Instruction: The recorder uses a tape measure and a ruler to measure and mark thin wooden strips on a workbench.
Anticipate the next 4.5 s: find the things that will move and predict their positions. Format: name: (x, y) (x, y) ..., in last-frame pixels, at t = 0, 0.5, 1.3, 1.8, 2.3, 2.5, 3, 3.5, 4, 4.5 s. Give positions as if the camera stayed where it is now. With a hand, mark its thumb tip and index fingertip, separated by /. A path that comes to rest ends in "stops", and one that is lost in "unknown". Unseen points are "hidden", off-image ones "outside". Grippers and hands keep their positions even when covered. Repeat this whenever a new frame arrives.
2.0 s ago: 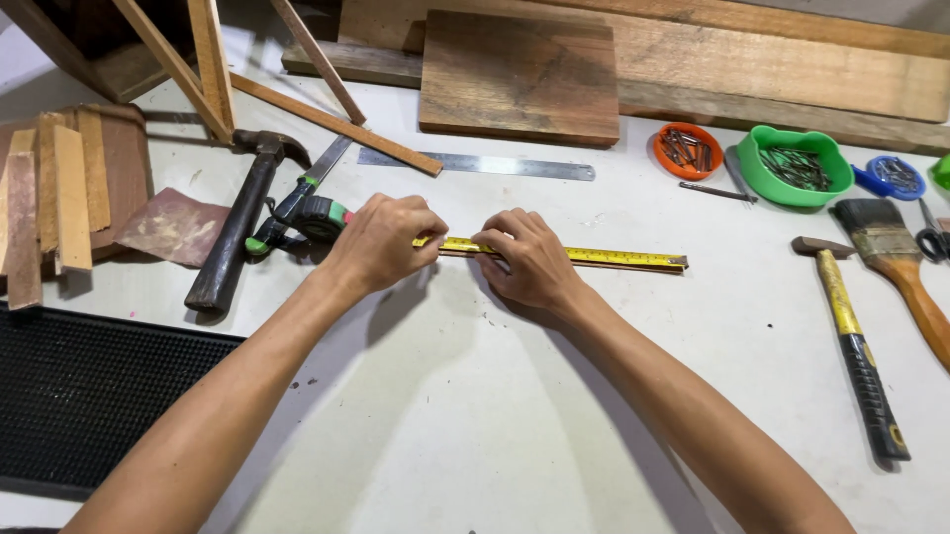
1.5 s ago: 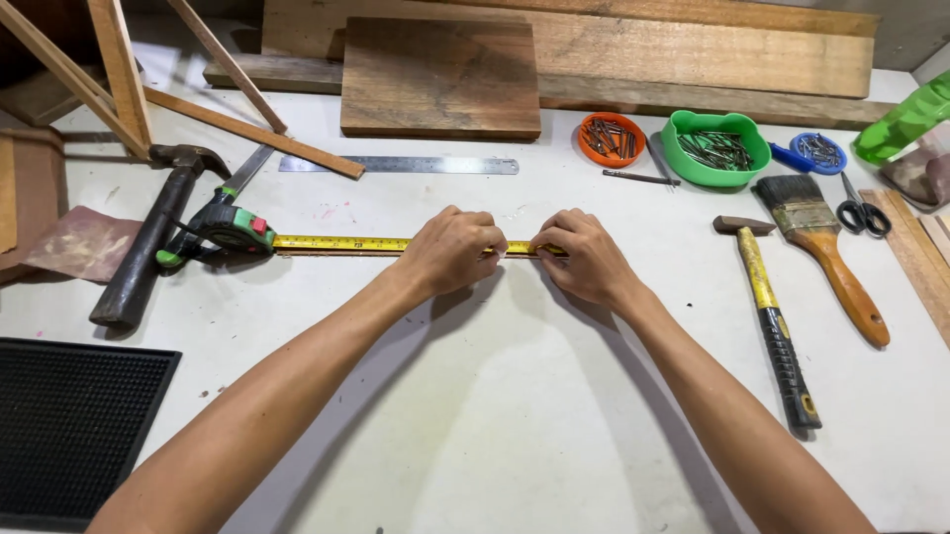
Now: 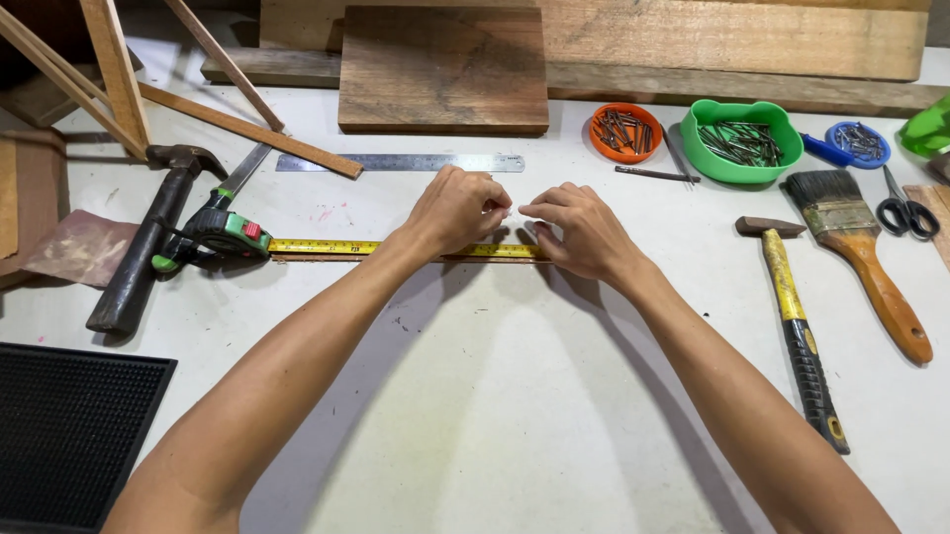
tape measure with yellow blade: (227, 237) (227, 237) (227, 237) (267, 232) (249, 211) (278, 205) (378, 222) (337, 224) (357, 214) (301, 216)
small white chalk piece: (511, 218) (504, 200) (488, 209) stops
left hand: (505, 210)/(506, 209) (503, 207)/(502, 196) (285, 233)/(278, 215) (227, 251)/(229, 213) (203, 236)/(189, 197) (250, 232)/(223, 191) (366, 245)/(377, 216) (329, 243)/(337, 217) (344, 233)/(344, 212) (286, 235)/(289, 199)
right hand: (538, 232)/(523, 213) (539, 224)/(516, 210) (321, 235)/(306, 225) (277, 241)/(285, 238) (270, 202)/(279, 201) (300, 192)/(313, 188) (404, 220)/(415, 217) (487, 220)/(508, 220) (425, 210)/(445, 209) (421, 202)/(445, 203)

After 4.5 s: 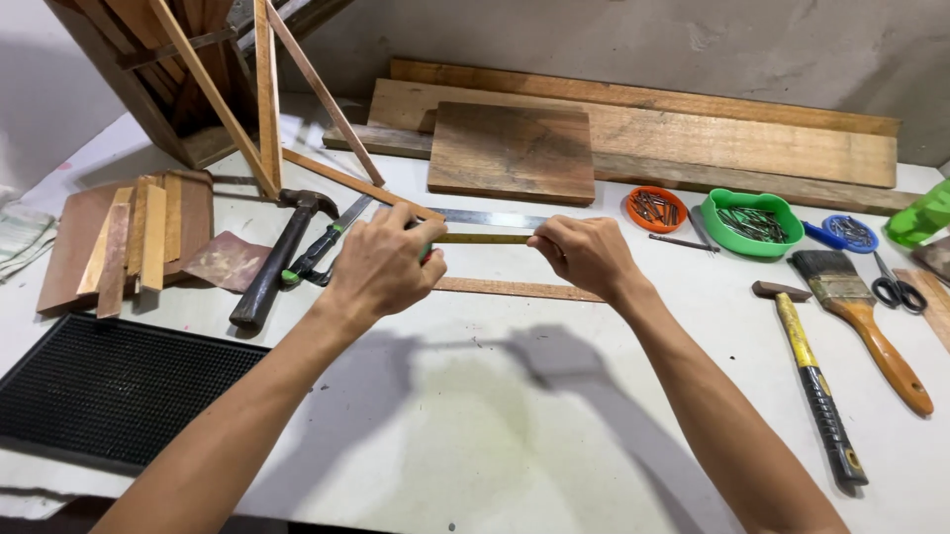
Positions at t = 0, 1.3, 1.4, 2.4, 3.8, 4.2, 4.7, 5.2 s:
tape measure with yellow blade: (422, 248) (458, 270) (480, 272) (663, 274) (726, 286) (722, 279) (731, 277) (731, 277)
left hand: (435, 253)/(437, 228) (473, 283)/(464, 243) (496, 284)/(488, 246) (687, 282)/(708, 250) (763, 279)/(751, 251) (739, 296)/(745, 256) (546, 273)/(538, 262) (479, 219)/(473, 205)
right hand: (530, 238)/(548, 241) (481, 272)/(476, 252) (499, 272)/(494, 254) (701, 272)/(707, 270) (774, 271)/(769, 251) (754, 275)/(761, 267) (583, 262)/(588, 253) (504, 220)/(502, 205)

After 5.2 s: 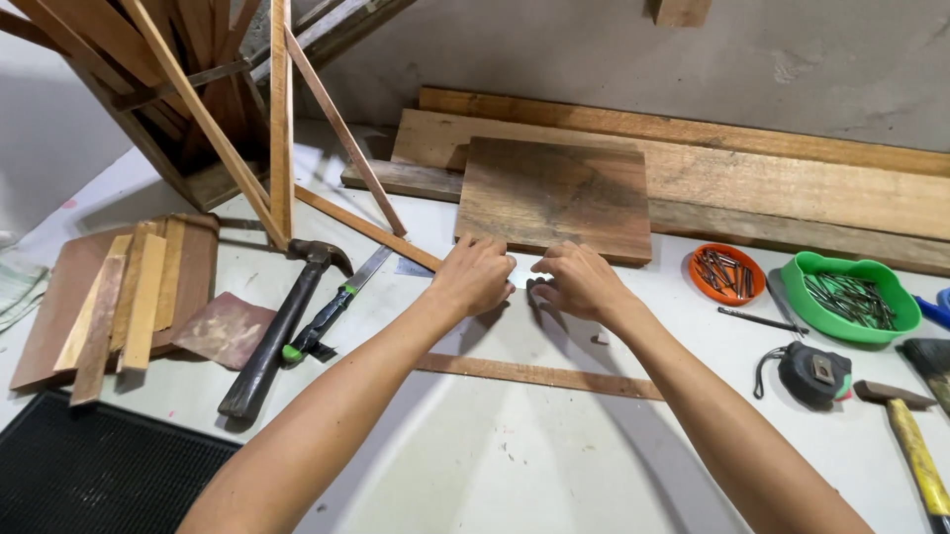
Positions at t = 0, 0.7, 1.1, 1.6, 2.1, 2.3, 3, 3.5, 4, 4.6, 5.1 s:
steel ruler: (521, 277) (509, 273) (513, 272) (570, 263) (616, 328) (570, 376) (449, 444) (430, 465) (425, 479) (427, 480) (432, 475)
left hand: (510, 291)/(504, 273) (503, 283)/(503, 263) (500, 286)/(499, 273) (545, 267)/(545, 260) (603, 327)/(613, 323) (569, 366)/(574, 354) (462, 398)/(459, 386) (439, 404)/(437, 368) (433, 416)/(429, 333) (431, 418)/(429, 349) (442, 384)/(440, 352)
right hand: (540, 293)/(537, 274) (533, 286)/(537, 266) (534, 287)/(540, 268) (591, 267)/(597, 260) (654, 316)/(669, 305) (603, 333)/(609, 315) (485, 387)/(477, 351) (469, 376)/(465, 365) (467, 379)/(458, 366) (465, 387)/(456, 374) (516, 372)/(512, 356)

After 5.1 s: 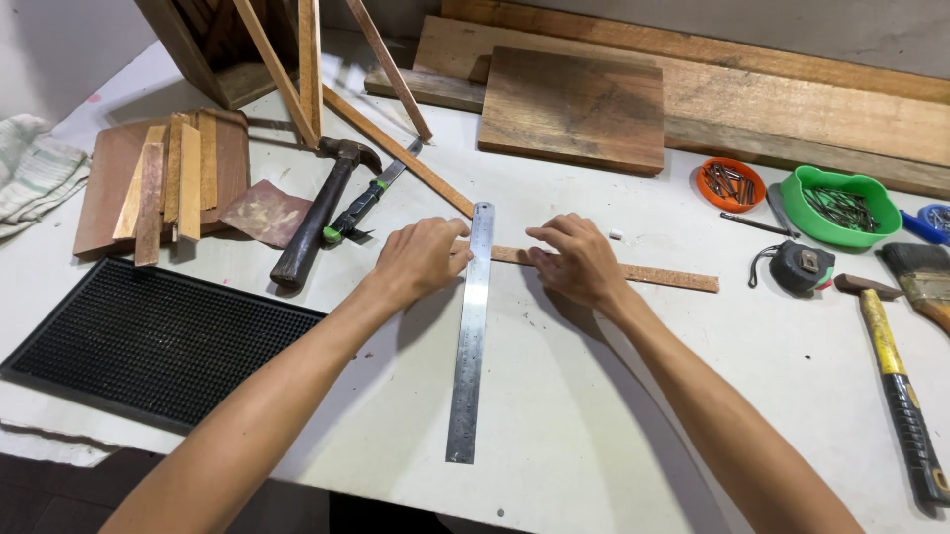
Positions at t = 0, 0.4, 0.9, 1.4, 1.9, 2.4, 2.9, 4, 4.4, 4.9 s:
small white chalk piece: (616, 234) (616, 234) (595, 229) (552, 221) (486, 234) (492, 250) (492, 246) (500, 234) (501, 234) (490, 234)
left hand: (469, 259)/(466, 234) (561, 238)/(557, 228) (598, 226)/(594, 220) (544, 233)/(545, 221) (483, 294)/(473, 230) (475, 306)/(470, 238) (475, 304)/(470, 238) (476, 286)/(468, 231) (476, 241)/(464, 208) (483, 238)/(462, 220)
right hand: (534, 253)/(530, 239) (616, 221)/(609, 213) (606, 228)/(610, 223) (562, 224)/(557, 212) (491, 233)/(491, 227) (492, 247)/(490, 242) (491, 250)/(491, 244) (499, 228)/(496, 226) (501, 230)/(499, 229) (492, 223)/(492, 226)

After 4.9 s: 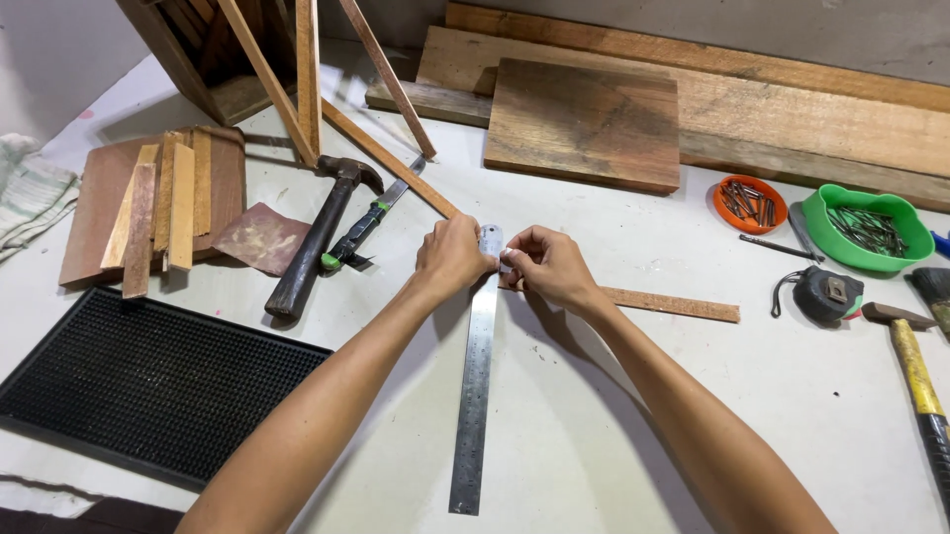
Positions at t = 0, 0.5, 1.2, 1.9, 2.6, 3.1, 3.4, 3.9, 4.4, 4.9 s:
steel ruler: (477, 365) (483, 358) (557, 380) (559, 384) (559, 385) (555, 385) (554, 381) (631, 390) (632, 401) (634, 402)
small white chalk piece: (505, 260) (546, 247) (592, 277) (591, 282) (584, 281) (602, 272) (643, 257) (682, 289) (664, 301) (659, 299)
left hand: (498, 267)/(476, 246) (503, 242)/(492, 238) (580, 269)/(570, 265) (583, 277)/(567, 265) (578, 279)/(564, 265) (573, 279)/(560, 266) (577, 266)/(571, 255) (656, 277)/(644, 268) (658, 293)/(640, 280) (657, 291)/(640, 279)
right hand: (508, 251)/(508, 254) (548, 242)/(547, 241) (603, 274)/(601, 270) (596, 283)/(597, 279) (589, 286)/(587, 280) (600, 283)/(599, 278) (653, 254)/(650, 243) (690, 292)/(687, 282) (673, 303)/(670, 296) (668, 303)/(667, 297)

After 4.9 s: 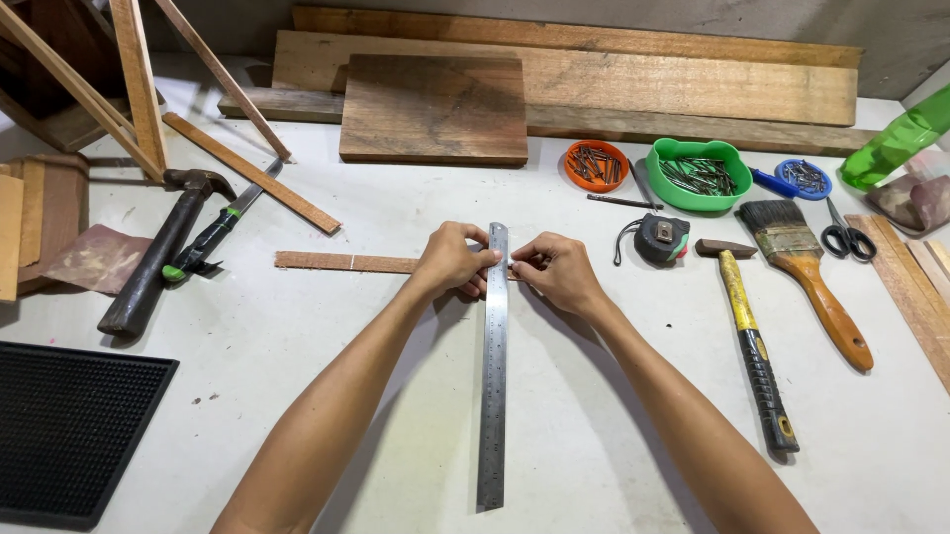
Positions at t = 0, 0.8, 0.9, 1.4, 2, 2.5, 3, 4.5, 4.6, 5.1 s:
steel ruler: (494, 363) (499, 360) (493, 360) (436, 376) (379, 371) (379, 371) (379, 371) (381, 373) (382, 373) (369, 316)
thin wooden strip: (416, 267) (416, 267) (416, 267) (416, 267) (448, 270) (417, 263) (418, 250) (429, 263) stops
small white chalk piece: (511, 264) (515, 266) (517, 267) (519, 290) (499, 278) (514, 293) (514, 293) hidden hidden hidden
left hand: (498, 256)/(489, 247) (497, 253)/(489, 246) (496, 253)/(490, 245) (491, 273)/(491, 263) (450, 290)/(444, 279) (395, 266)/(394, 253) (399, 252)/(402, 248) (418, 372)/(391, 344) (420, 369)/(397, 341) (409, 314)/(408, 306)
right hand: (515, 266)/(515, 261) (520, 267)/(521, 264) (520, 267)/(522, 262) (524, 290)/(520, 282) (493, 273)/(493, 270) (455, 269)/(459, 258) (457, 256)/(466, 250) (462, 331)/(451, 313) (461, 330)/(451, 313) (456, 281)/(454, 271)

